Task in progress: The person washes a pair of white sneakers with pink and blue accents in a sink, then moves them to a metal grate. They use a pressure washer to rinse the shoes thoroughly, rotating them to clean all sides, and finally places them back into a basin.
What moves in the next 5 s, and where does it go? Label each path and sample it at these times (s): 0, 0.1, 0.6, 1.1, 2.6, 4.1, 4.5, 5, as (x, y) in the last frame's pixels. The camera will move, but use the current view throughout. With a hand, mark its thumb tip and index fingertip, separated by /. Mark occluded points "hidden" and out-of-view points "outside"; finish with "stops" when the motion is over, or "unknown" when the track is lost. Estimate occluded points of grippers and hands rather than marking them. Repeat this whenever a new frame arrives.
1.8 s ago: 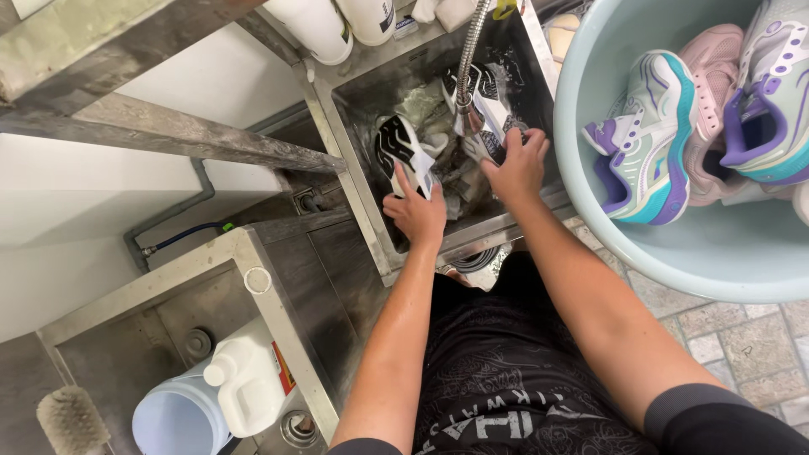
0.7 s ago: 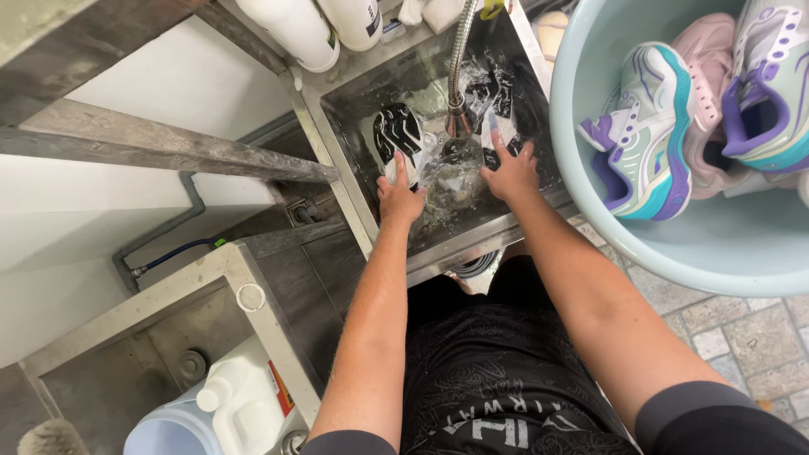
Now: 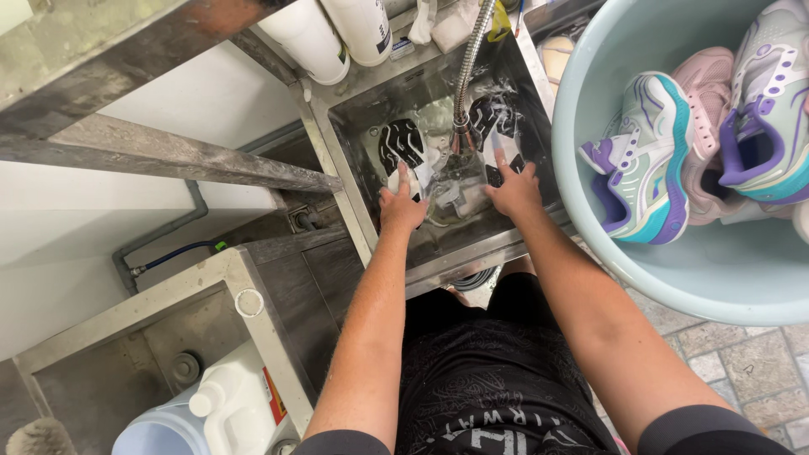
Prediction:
white sneaker with black-patterned sole: (404, 158) (402, 159) (395, 158) (396, 157) (397, 182) (401, 174) (399, 201) (399, 208)
white sneaker with black-patterned sole: (497, 130) (493, 133) (494, 127) (494, 120) (490, 173) (490, 173) (490, 173) (507, 167)
left hand: (426, 202)/(400, 162) (424, 205)/(397, 165) (424, 197)/(390, 158) (409, 193)/(368, 169) (350, 159)/(393, 151) (376, 205)/(371, 208) (412, 226)/(376, 198) (429, 223)/(383, 201)
right hand: (482, 190)/(498, 148) (480, 192)/(496, 151) (482, 193)/(496, 149) (485, 172)/(505, 141) (436, 228)/(450, 198) (429, 213)/(435, 182) (441, 249)/(435, 219) (502, 212)/(495, 165)

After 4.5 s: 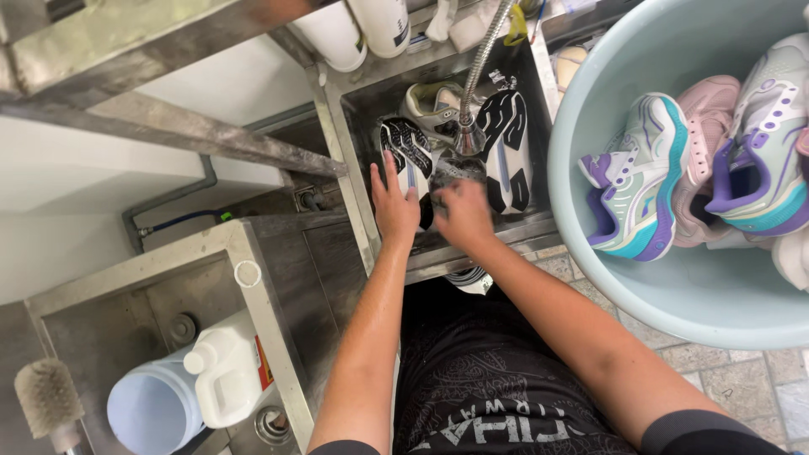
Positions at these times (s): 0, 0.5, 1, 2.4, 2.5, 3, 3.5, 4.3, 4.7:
white sneaker with black-patterned sole: (407, 162) (405, 172) (407, 178) (401, 200) (401, 204) (398, 219) (403, 216) stops
white sneaker with black-patterned sole: (506, 149) (523, 135) (516, 148) (478, 168) (475, 169) (491, 183) (495, 190) (513, 218) (510, 206)
left hand: (416, 190)/(386, 154) (433, 193)/(391, 162) (428, 221)/(413, 184) (414, 246)/(406, 205) (409, 243)/(407, 207) (414, 251)/(400, 206) (417, 255)/(406, 210) (411, 262)/(401, 212) (410, 260)/(398, 209)
right hand: (440, 217)/(440, 187) (508, 192)/(509, 144) (505, 204)/(504, 155) (469, 225)/(474, 183) (471, 226)/(474, 187) (475, 218)/(482, 180) (482, 221)/(488, 187) (518, 241)/(517, 213) (522, 236)/(514, 207)

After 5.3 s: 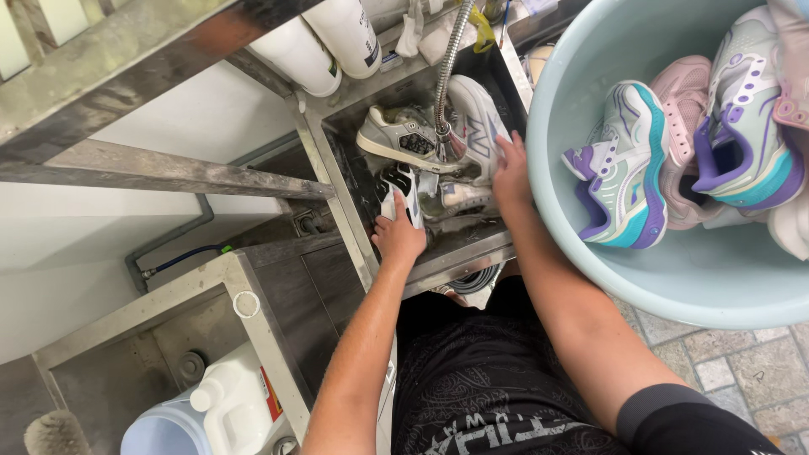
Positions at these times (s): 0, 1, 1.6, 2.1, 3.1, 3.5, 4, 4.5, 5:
white sneaker with black-patterned sole: (401, 198) (411, 104) (411, 104) (411, 104) hidden hidden hidden hidden hidden
white sneaker with pink and blue accents: (794, 70) outside outside outside outside outside outside outside outside
white sneaker with pink and blue accents: (793, 227) (793, 227) outside outside outside outside outside stops
left hand: (423, 230)/(395, 191) (779, 254)/(766, 221) outside outside outside outside outside outside outside
right hand: (500, 159)/(499, 136) (749, 377)/(795, 383) outside outside outside outside outside outside outside

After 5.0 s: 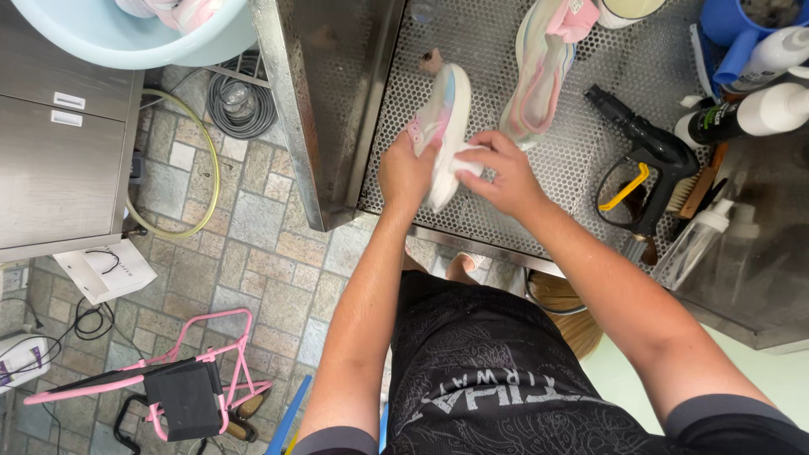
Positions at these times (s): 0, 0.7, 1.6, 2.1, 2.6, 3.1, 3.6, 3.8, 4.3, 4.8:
white sneaker with pink and blue accents: (442, 133) (448, 135) (422, 95) (430, 104) (429, 97) (425, 101) stops
small white sponge: (469, 163) (471, 167) (478, 157) (483, 166) (481, 157) (480, 154) (473, 125) (477, 173) (470, 153) (473, 148)
left hand: (437, 143)/(421, 132) (443, 142)/(424, 130) (459, 146)/(446, 145) (456, 146)/(447, 153) (458, 139)/(449, 143) (453, 140)/(435, 122) (449, 139)/(438, 141) (442, 135)/(437, 136) stops
right hand: (458, 185)/(455, 165) (459, 186)/(456, 170) (471, 171)/(474, 142) (474, 163)/(479, 152) (474, 156)/(476, 148) (468, 157)/(472, 149) (464, 126)/(467, 120) (466, 174)/(469, 168) (461, 156)/(465, 145) (461, 152)/(465, 141)

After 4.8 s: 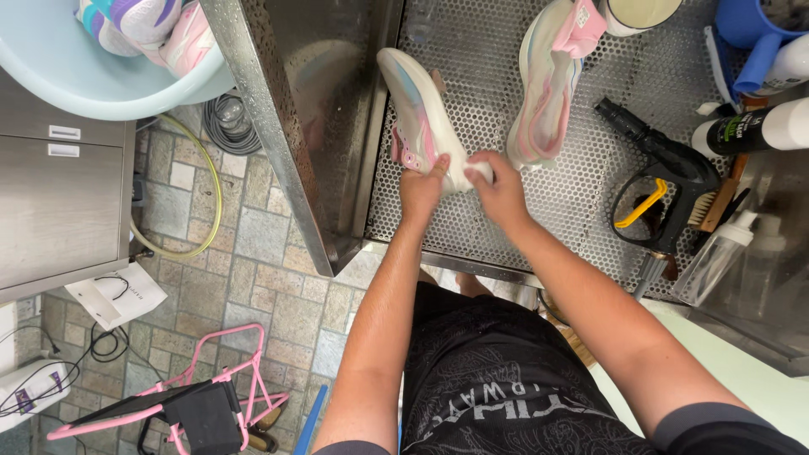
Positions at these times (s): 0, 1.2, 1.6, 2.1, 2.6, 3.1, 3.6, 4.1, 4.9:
white sneaker with pink and blue accents: (422, 119) (443, 129) (450, 132) (462, 115) (440, 111) stops
white sneaker with pink and blue accents: (549, 83) (549, 83) (568, 82) (576, 111) (568, 80) (531, 90) (542, 76) (562, 67) (519, 40)
small white sponge: (479, 171) outside outside stops
black pressure washer gun with yellow trigger: (666, 163) (666, 163) (666, 163) (680, 188) (710, 190) (710, 190) (710, 190) (688, 177) (641, 267)
left hand: (446, 157)/(437, 151) (503, 174)/(477, 154) (545, 164)/(544, 144) (476, 151)/(471, 115) (614, 70)/outside (541, 118)/(555, 105) (565, 140)/(567, 104) (534, 112)/(544, 85) (522, 87)/(518, 54)
right hand: (466, 172)/(470, 161) (781, 193)/outside (690, 208)/(734, 196) (660, 232)/(680, 221) (557, 192)/(608, 169) (559, 115)/(560, 114) (619, 149)/(655, 127) (660, 211)/(693, 196) (598, 280)/(595, 293)

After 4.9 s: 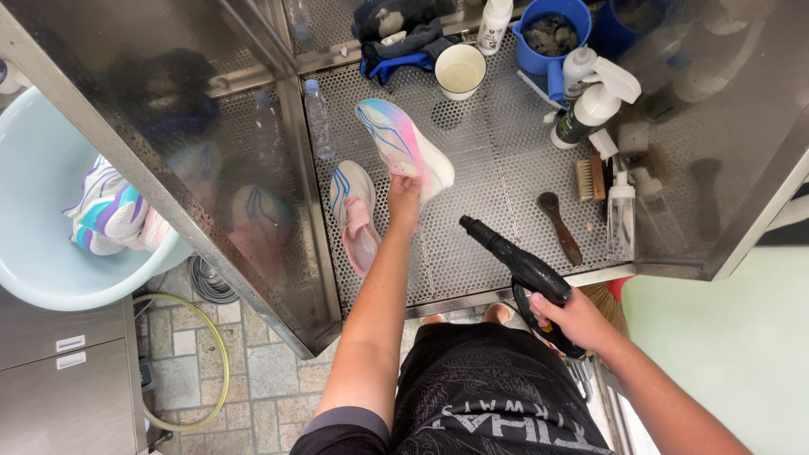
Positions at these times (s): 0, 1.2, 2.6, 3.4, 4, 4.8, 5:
white sneaker with pink and blue accents: (404, 149) (403, 154) (383, 174) (384, 176) (391, 192) stops
black pressure washer gun with yellow trigger: (531, 276) (518, 261) (516, 240) (512, 225) (542, 241) (527, 233) (529, 227)
left hand: (420, 178)/(408, 158) (406, 178)/(411, 175) (378, 182)/(381, 168) (384, 186)/(388, 172) (405, 201)/(392, 173) (396, 209)/(395, 176) (397, 210)/(395, 176)
right hand: (531, 297)/(537, 308) (514, 280)/(526, 296) (520, 266)/(527, 275) (514, 253)/(521, 262) (546, 272)/(545, 273) (532, 262)/(537, 273) (531, 255)/(539, 269)

